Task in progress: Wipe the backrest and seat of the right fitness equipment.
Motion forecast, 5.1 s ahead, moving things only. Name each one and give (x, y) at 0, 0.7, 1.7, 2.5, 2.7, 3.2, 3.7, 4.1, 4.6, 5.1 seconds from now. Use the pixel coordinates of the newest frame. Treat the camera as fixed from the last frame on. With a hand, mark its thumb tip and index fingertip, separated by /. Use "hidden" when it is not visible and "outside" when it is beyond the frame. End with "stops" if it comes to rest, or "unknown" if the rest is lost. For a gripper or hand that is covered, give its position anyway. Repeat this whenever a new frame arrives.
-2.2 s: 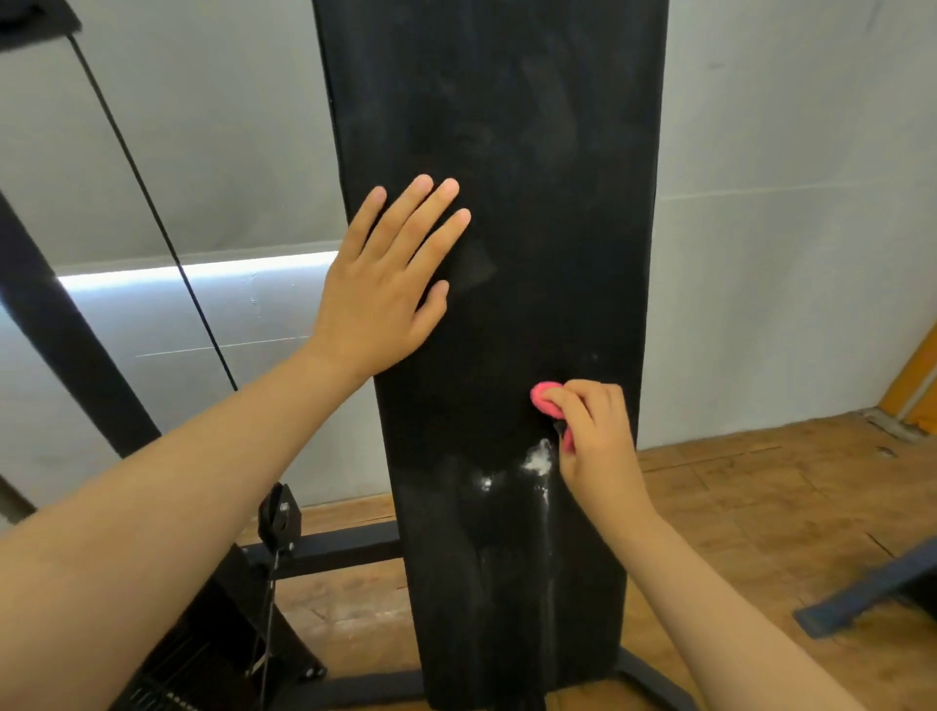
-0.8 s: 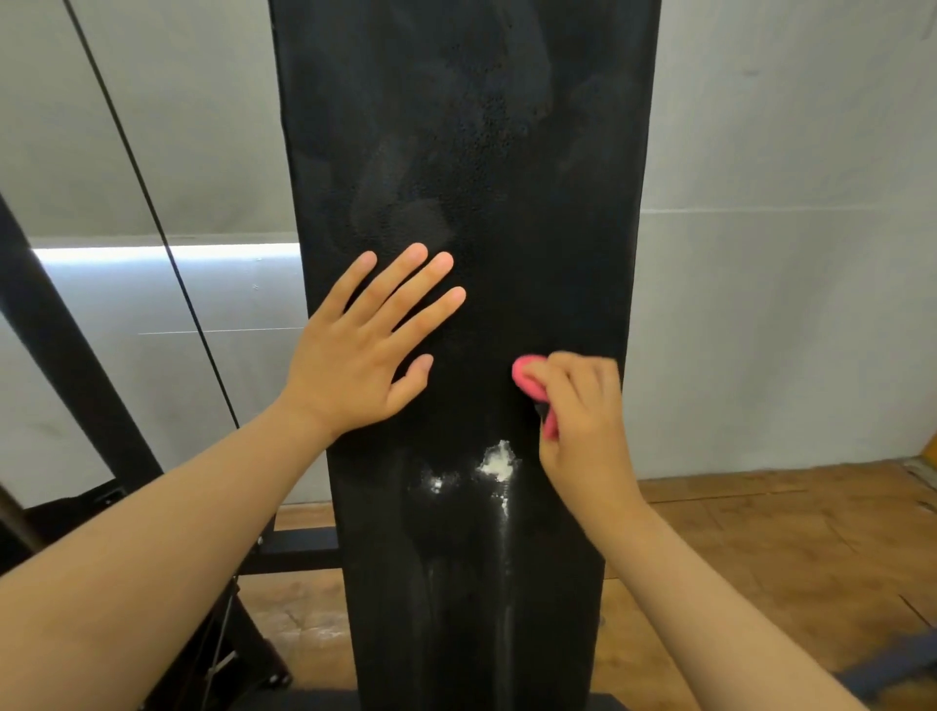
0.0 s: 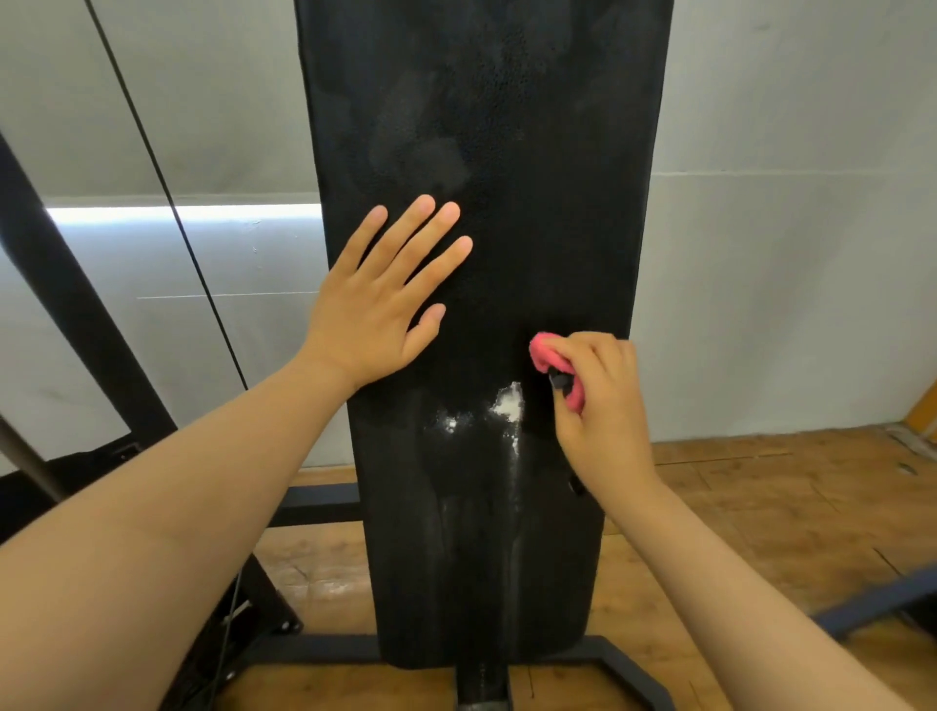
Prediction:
pink and black cloth: (555, 365) (523, 395) (520, 465) (516, 348) (516, 346) (519, 326) (511, 381) (503, 452) (503, 415) (535, 383)
right hand: (570, 386)/(543, 344) (539, 420)/(519, 377) (530, 491)/(505, 439) (514, 359)/(530, 328) (469, 359)/(522, 326) (522, 335)/(521, 304) (511, 395)/(512, 363) (498, 466)/(498, 443) (504, 428)/(501, 399) (540, 380)/(538, 352)

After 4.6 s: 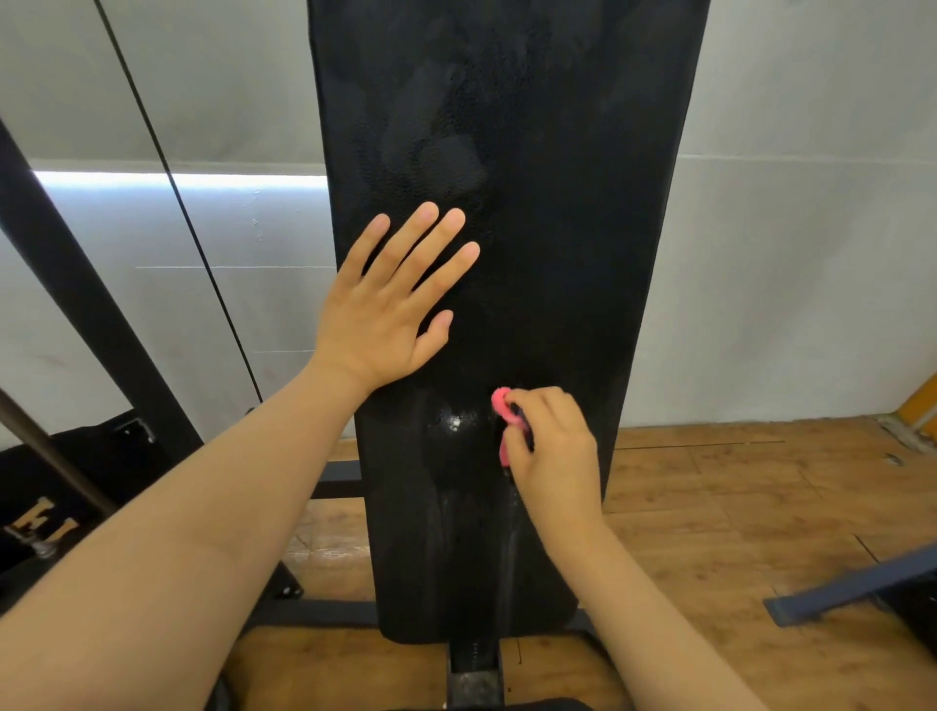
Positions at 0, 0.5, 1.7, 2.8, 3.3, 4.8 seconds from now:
pink and black cloth: (508, 415) (542, 387) (412, 477) (376, 429) (350, 384) (444, 415)
left hand: (445, 297)/(469, 229) (444, 299)/(467, 229) (386, 332)/(419, 283) (355, 316)/(403, 292) (353, 323)/(402, 297) (362, 288)/(374, 295)
right hand: (508, 428)/(506, 399) (547, 384)/(547, 356) (418, 487)/(408, 457) (391, 471)/(371, 422) (360, 406)/(353, 371) (453, 424)/(450, 395)

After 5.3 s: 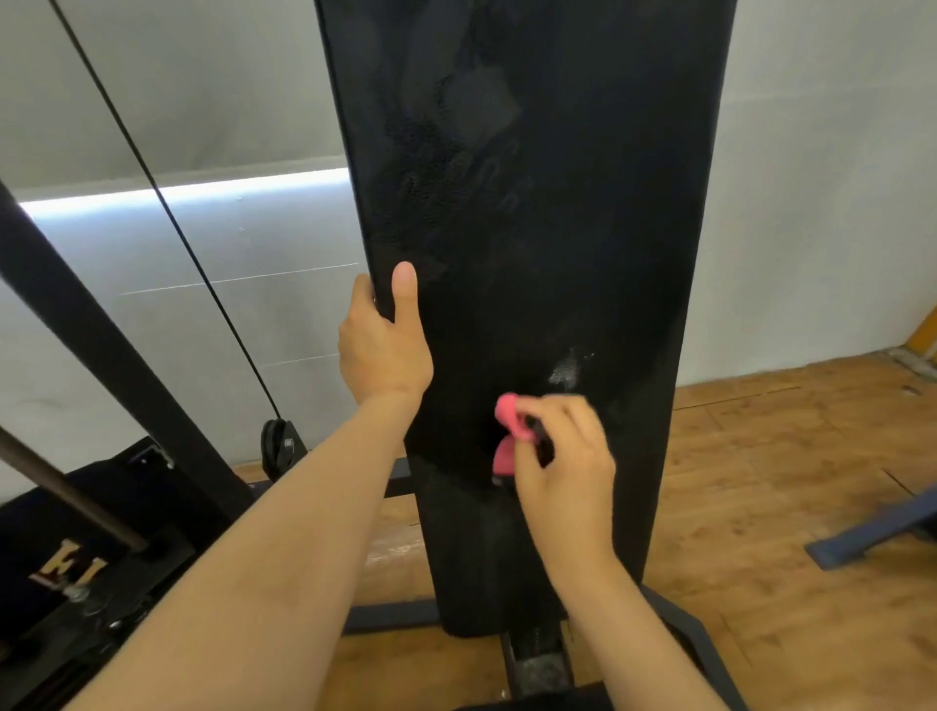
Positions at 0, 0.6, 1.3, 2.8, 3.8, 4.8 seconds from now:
pink and black cloth: (514, 431) (582, 377) (608, 388) (554, 408) (654, 388) (722, 331)
right hand: (514, 432)/(510, 400) (587, 382)/(587, 351) (616, 380)/(620, 361) (550, 389)/(558, 376) (664, 369)/(681, 362) (720, 332)/(738, 299)

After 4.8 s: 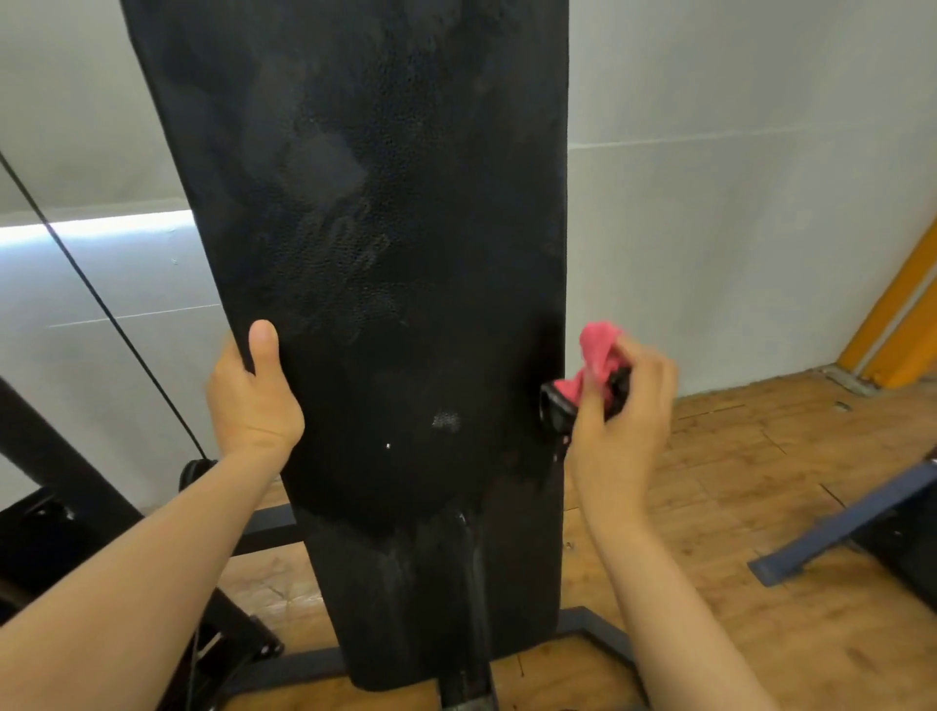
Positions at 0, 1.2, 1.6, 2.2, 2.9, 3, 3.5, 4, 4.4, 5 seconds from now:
pink and black cloth: (589, 377) (539, 390) (504, 531) (468, 550) (503, 549) (514, 523) (554, 528) (557, 525) (395, 582) (441, 526)
left hand: (249, 318)/(278, 338) (250, 319)/(275, 323) (245, 317)/(276, 328) (245, 318)/(273, 331) (244, 318)/(276, 335) (244, 318)/(274, 332) (242, 318)/(276, 335) (243, 316)/(277, 324) (244, 318)/(272, 320) (249, 317)/(274, 314)
right hand: (588, 377)/(600, 346) (539, 425)/(541, 380) (512, 575)/(503, 518) (462, 615)/(461, 558) (505, 594)/(495, 554) (522, 552)/(512, 520) (561, 562)/(551, 538) (549, 536)/(557, 511) (386, 604)/(388, 570) (429, 549)/(442, 519)

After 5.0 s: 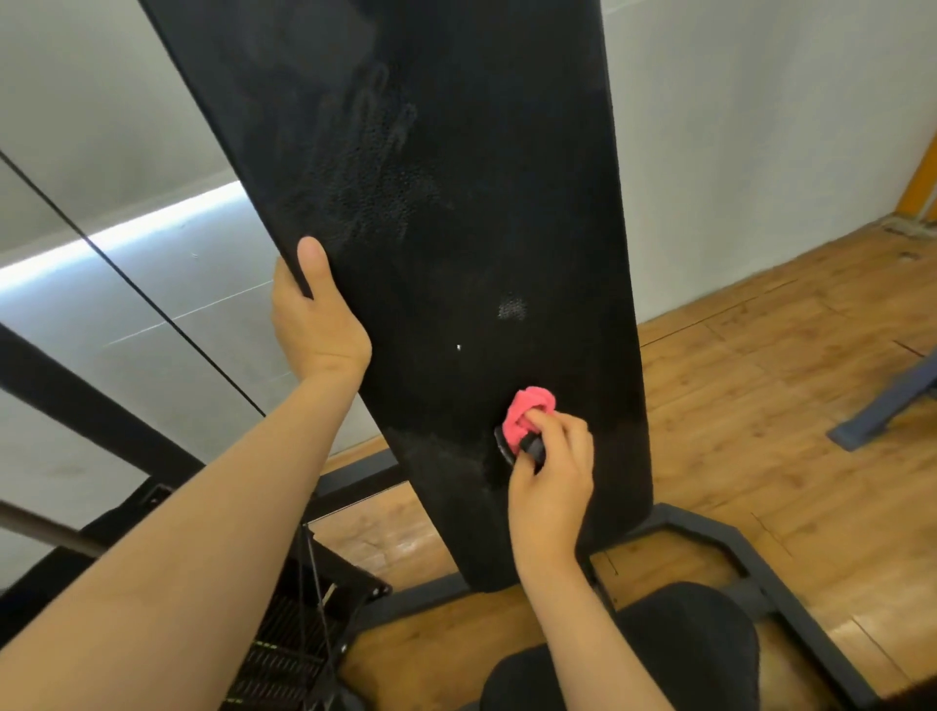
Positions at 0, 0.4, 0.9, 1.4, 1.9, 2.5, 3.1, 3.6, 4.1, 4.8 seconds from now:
pink and black cloth: (526, 422) (491, 479) (497, 420) (443, 487) (445, 480) (412, 412) (386, 438) (442, 462) (457, 511) (485, 522)
right hand: (519, 446)/(525, 414) (499, 493)/(489, 461) (484, 449)/(493, 416) (429, 501)/(435, 478) (409, 491)/(452, 469) (380, 430)/(403, 394) (379, 463)/(375, 420) (419, 486)/(422, 452) (433, 536)/(438, 503) (462, 539)/(477, 522)

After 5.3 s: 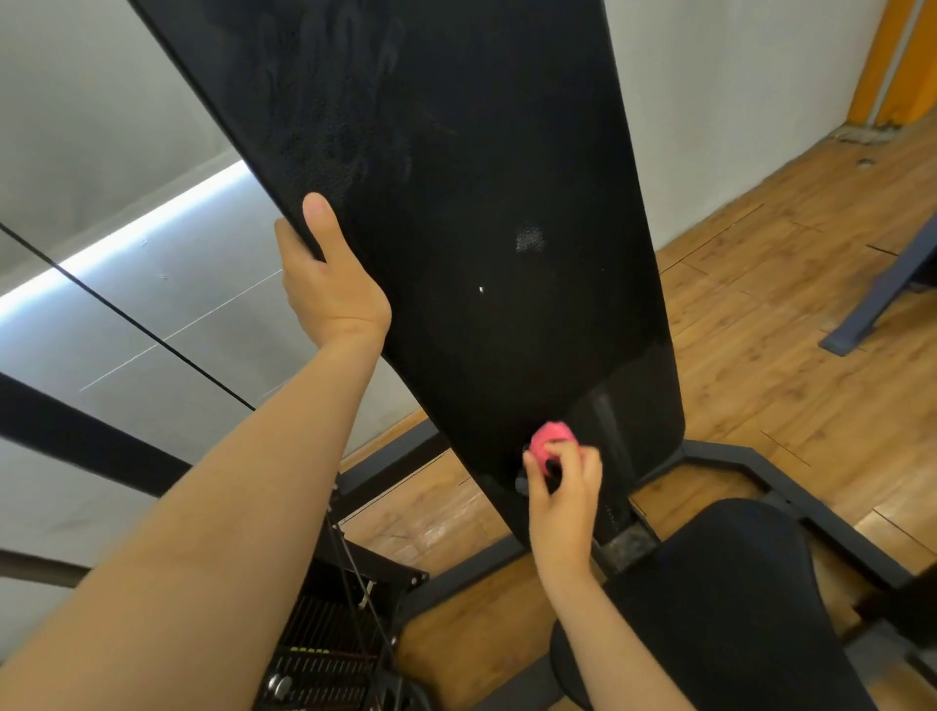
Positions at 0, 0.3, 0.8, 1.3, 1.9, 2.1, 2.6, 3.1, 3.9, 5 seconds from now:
pink and black cloth: (548, 450) (604, 383) (581, 442) (595, 438) (619, 404) (621, 407) (654, 380) (680, 322) (666, 378) (685, 423)
left hand: (299, 205)/(283, 199) (295, 204)/(284, 202) (292, 210)/(278, 204) (289, 209)/(296, 196) (289, 214)/(302, 210) (312, 230)/(320, 234) (365, 329)/(375, 344) (368, 328)/(374, 346) (360, 330)/(374, 345) (368, 329)/(394, 340)
right hand: (523, 457)/(532, 450) (584, 381)/(606, 376) (564, 437)/(577, 439) (581, 432)/(589, 437) (605, 401)/(611, 407) (609, 403)/(617, 409) (636, 380)/(645, 394) (665, 312)/(674, 322) (650, 391)/(656, 372) (671, 427)/(680, 416)

